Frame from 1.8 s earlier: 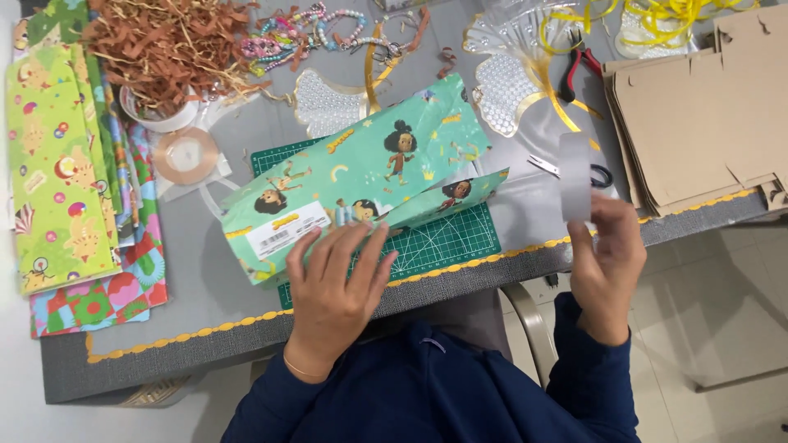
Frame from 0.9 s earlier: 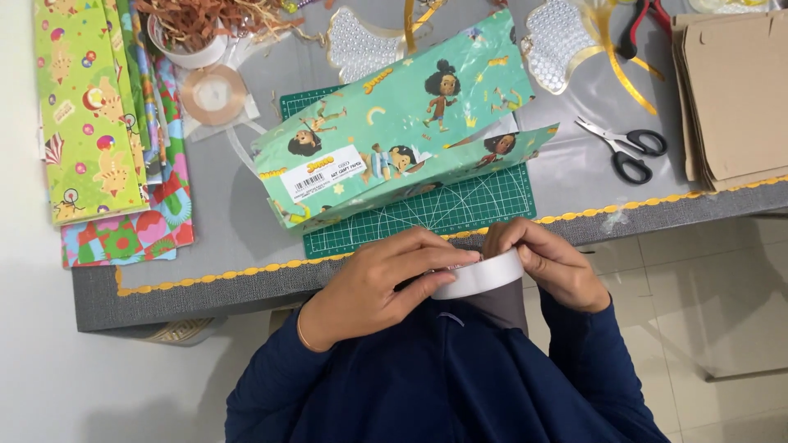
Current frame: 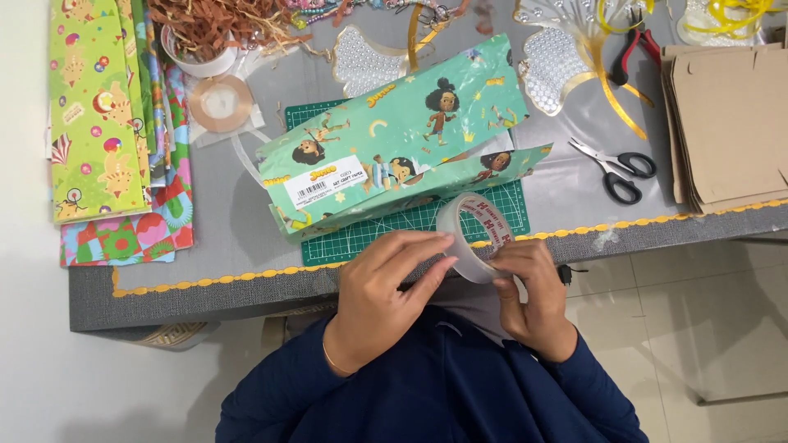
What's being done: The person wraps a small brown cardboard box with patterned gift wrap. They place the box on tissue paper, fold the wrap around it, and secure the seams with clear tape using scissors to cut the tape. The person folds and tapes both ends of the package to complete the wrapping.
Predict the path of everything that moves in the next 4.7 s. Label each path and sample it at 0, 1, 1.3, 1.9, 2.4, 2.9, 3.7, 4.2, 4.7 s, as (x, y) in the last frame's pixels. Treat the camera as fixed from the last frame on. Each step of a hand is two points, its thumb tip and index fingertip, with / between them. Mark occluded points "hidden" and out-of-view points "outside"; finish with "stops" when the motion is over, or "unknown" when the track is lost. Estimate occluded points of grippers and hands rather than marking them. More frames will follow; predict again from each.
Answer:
clear tape roll: (474, 237) (472, 240) (460, 244) (460, 244) (460, 245) (461, 245) (460, 244) (471, 250) (488, 266)
left hand: (452, 258)/(451, 236) (478, 279)/(466, 247) (484, 284)/(474, 256) (484, 285)/(475, 257) (486, 285)/(477, 256) (491, 285)/(482, 254) (494, 285)/(479, 257) (498, 290)/(483, 264) (504, 279)/(517, 243)
right hand: (498, 277)/(488, 264) (479, 279)/(482, 268) (490, 260)/(494, 249) (490, 259)/(492, 256) (491, 257)/(494, 251) (500, 252)/(499, 249) (501, 245)/(496, 238) (512, 250)/(504, 271) (531, 248)/(530, 261)

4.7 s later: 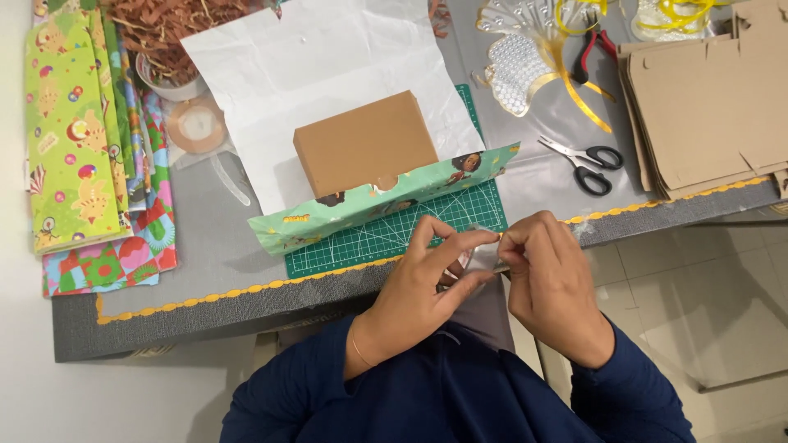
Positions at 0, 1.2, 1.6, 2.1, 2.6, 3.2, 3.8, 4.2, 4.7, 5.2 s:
clear tape roll: (468, 263) (466, 250) (469, 252) (489, 248) (484, 244) (483, 247) (480, 245) (480, 244) (474, 248) (482, 269)
black-handled scissors: (581, 160) (581, 160) (581, 160) (581, 160) (589, 170) (530, 259) (528, 254) (527, 253) (585, 174) (575, 172)
left hand: (484, 275)/(493, 239) (467, 266)/(477, 247) (469, 264)/(479, 246) (489, 263)/(491, 241) (489, 255)/(486, 229) (494, 265)/(493, 240) (492, 267)/(491, 241) (491, 265)/(491, 212) (484, 270)/(462, 188) (483, 288)/(453, 187)
right hand: (508, 243)/(508, 256) (505, 222)/(444, 264) (506, 227)/(449, 248) (622, 169)/(626, 156) (607, 194)/(609, 175) (562, 287)/(539, 248) (555, 278)/(536, 247) (552, 282)/(532, 238) (585, 192)/(598, 175) (517, 258)/(490, 227)

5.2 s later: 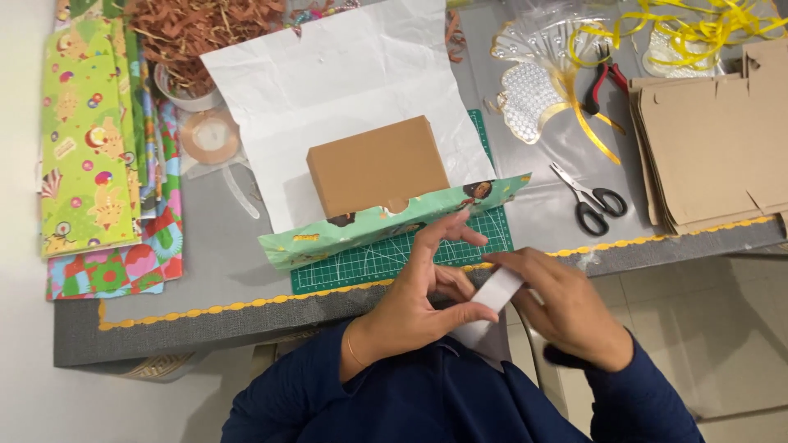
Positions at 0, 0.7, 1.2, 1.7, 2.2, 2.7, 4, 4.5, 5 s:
clear tape roll: (489, 299) (589, 162) stops
mint green cartoon wrapping paper: (357, 126) (360, 120) (360, 120) (375, 160) (386, 183) stops
left hand: (488, 317)/(463, 215) (392, 266)/(377, 260) (372, 250)/(359, 241) (362, 233)/(306, 224) (366, 238)/(303, 229) (366, 240)/(317, 227) (385, 229)/(380, 199) (385, 231)/(362, 197) (385, 231)/(366, 200)
right hand: (521, 285)/(496, 252) (565, 105)/(590, 91) (335, 31)/outside (380, 97)/(378, 106) (410, 203)/(393, 206) (413, 219)/(396, 214) (392, 191)/(387, 193) (414, 212)/(412, 214) (397, 208)/(406, 210)

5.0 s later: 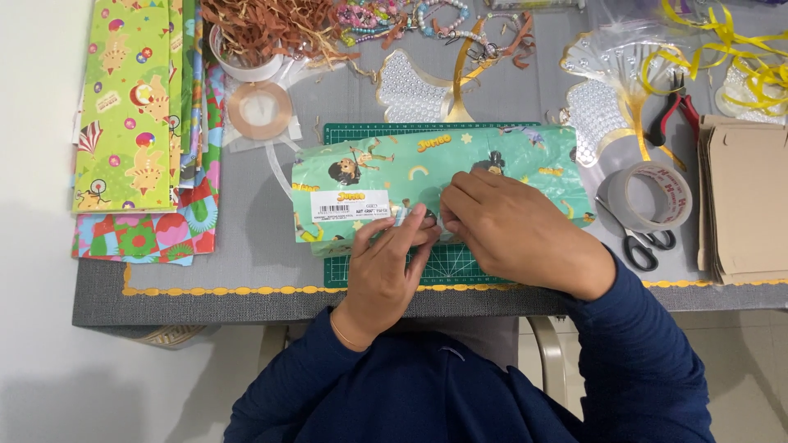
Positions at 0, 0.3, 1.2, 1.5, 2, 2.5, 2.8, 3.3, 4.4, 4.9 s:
mint green cartoon wrapping paper: (435, 185) (434, 184) (436, 185) (436, 185) (434, 184) (437, 198) (442, 195) (452, 193) (450, 210) (450, 210)
left hand: (429, 238)/(423, 207) (428, 239)/(430, 212) (431, 237)/(434, 220) (426, 240)/(436, 220) (394, 241)/(431, 223) (367, 207)/(348, 169) (394, 250)/(388, 191) (403, 277)/(403, 216) (403, 256)/(424, 235) (414, 255)/(448, 252)
right hand: (449, 218)/(456, 221) (448, 221)/(453, 219) (444, 236)/(446, 211) (446, 235)/(445, 217) (529, 183)/(529, 146) (516, 175)/(497, 183) (518, 224)/(487, 184) (510, 261)/(506, 194) (481, 265)/(490, 250) (472, 265)/(467, 257)

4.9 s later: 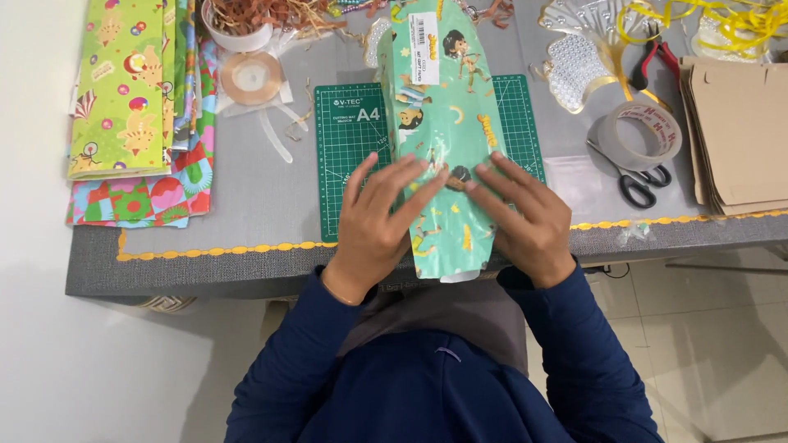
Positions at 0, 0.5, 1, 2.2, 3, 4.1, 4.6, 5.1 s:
left hand: (413, 191)/(445, 175) (430, 208)/(426, 227) (420, 219)/(421, 237) (431, 218)/(433, 238) (435, 234)/(426, 237) (444, 217)/(463, 164) (451, 213)/(456, 162) (438, 212)/(450, 165)
right hand: (472, 197)/(466, 185) (479, 218)/(464, 213) (486, 228)/(471, 232) (440, 254)/(430, 250) (485, 218)/(478, 225) (450, 266)/(445, 259) (434, 280)/(423, 270) (448, 252)/(444, 248)

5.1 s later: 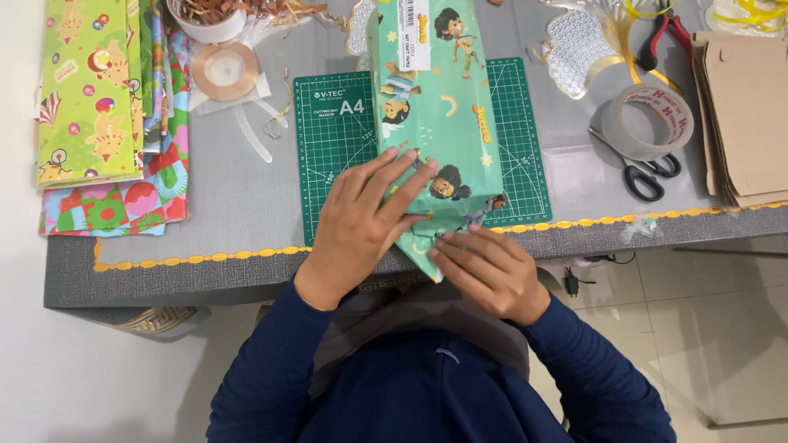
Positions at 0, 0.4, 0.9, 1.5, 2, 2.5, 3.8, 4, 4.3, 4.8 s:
clear tape roll: (648, 123) (648, 123) (648, 123) (648, 123) (648, 123) (648, 123) (655, 141) (598, 239) (535, 355) (477, 345)
mint green cartoon wrapping paper: (435, 130) (434, 112) (433, 112) (434, 106) (433, 109) (437, 110) (432, 137) stops
left hand: (428, 215)/(437, 167) (416, 226)/(430, 185) (427, 213)/(420, 216) (392, 218)/(380, 221) (396, 228)/(379, 217) (436, 215)/(425, 216) (478, 332)/(461, 287) (476, 325)/(475, 303) (490, 370)/(501, 308) (470, 386)/(469, 336)
right hand: (437, 259)/(433, 254) (447, 205)/(440, 214) (446, 202)/(448, 203) (445, 196)/(449, 200) (450, 190)/(457, 197) (458, 224)/(467, 198) (648, 181)/(652, 167) (626, 275)/(619, 263) (578, 348)/(556, 338) (533, 334)/(518, 300)

